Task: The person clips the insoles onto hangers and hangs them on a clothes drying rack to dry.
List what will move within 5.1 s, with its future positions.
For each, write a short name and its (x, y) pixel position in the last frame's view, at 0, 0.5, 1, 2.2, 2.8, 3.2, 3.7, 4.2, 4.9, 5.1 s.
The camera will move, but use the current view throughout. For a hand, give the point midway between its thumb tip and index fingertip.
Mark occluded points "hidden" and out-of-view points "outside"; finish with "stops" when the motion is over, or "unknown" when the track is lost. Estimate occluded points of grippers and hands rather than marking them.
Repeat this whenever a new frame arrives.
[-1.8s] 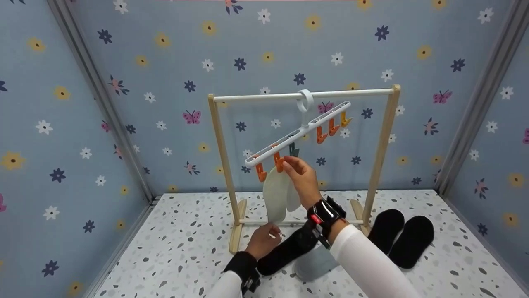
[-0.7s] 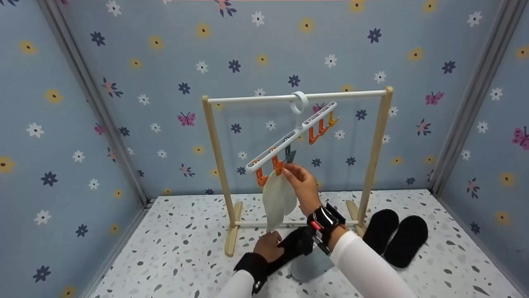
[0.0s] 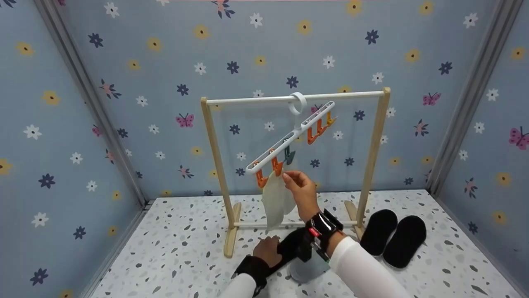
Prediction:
black insole: (288, 248) (287, 249) (283, 254) (269, 250) (264, 243) (259, 243) (254, 237) (253, 230) stops
left hand: (272, 245) (272, 246) (273, 247) (256, 246) (247, 244) (244, 243) (240, 238) (240, 232) stops
right hand: (278, 171) (273, 174) (268, 174) (262, 172) (252, 168) (243, 162) stops

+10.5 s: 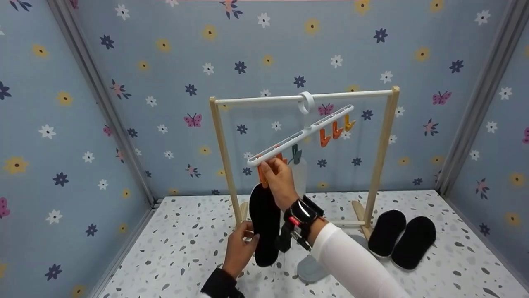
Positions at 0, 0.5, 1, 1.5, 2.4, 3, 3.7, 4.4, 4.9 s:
right hand: (255, 160) (255, 161) (254, 161) (254, 162) (256, 163) (260, 166) (278, 177) (308, 217) (319, 228)

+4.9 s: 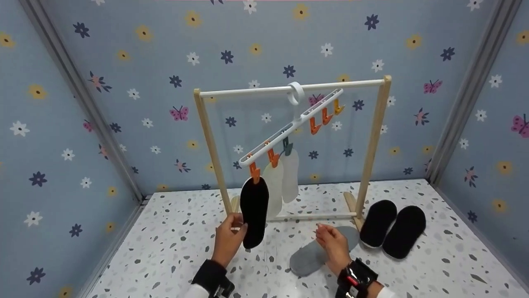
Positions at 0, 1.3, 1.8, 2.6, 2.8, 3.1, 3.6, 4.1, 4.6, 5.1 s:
black insole: (254, 211) (264, 195) stops
gray insole: (319, 252) (319, 252) (324, 254) (324, 252) (324, 251) (326, 251) (328, 242) (334, 238) (339, 230) (341, 218)
left hand: (241, 216) (257, 225) (273, 220) (302, 190) (305, 183) (309, 168) (311, 154) (310, 145) (311, 139) (312, 136)
right hand: (311, 221) (334, 248) (327, 249) (326, 250) (327, 250) (326, 250) (326, 245) (329, 243) (327, 235) (324, 225)

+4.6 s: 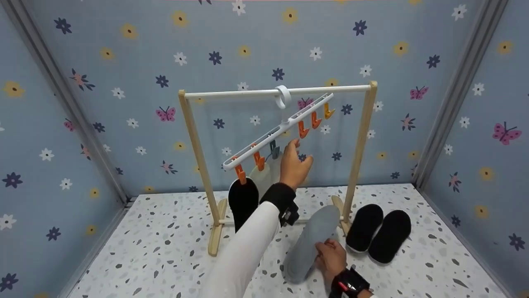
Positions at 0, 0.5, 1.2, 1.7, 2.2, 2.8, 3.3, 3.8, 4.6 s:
gray insole: (311, 243) (310, 234) (312, 225) (312, 224) (313, 224) (312, 219) (310, 217) (310, 211) (307, 204)
left hand: (298, 143) (299, 140) (296, 133) (298, 126) (300, 123) (304, 126) (300, 130) stops
right hand: (313, 240) (311, 229) (313, 221) (313, 219) (313, 217) (313, 215) (311, 213) (312, 206) (309, 198)

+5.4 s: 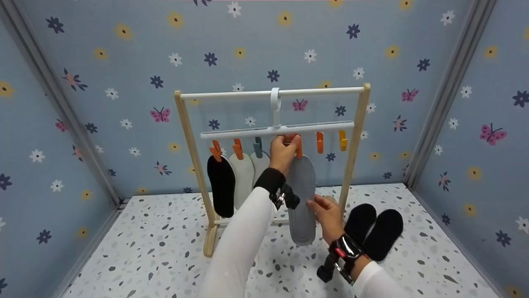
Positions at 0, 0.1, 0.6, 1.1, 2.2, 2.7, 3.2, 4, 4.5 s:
gray insole: (302, 199) (302, 199) (301, 198) (300, 198) (300, 195) (299, 191) stops
right hand: (303, 194) (303, 193) (302, 191) (300, 191) (302, 193) (304, 198) (308, 204) (314, 211) (325, 215)

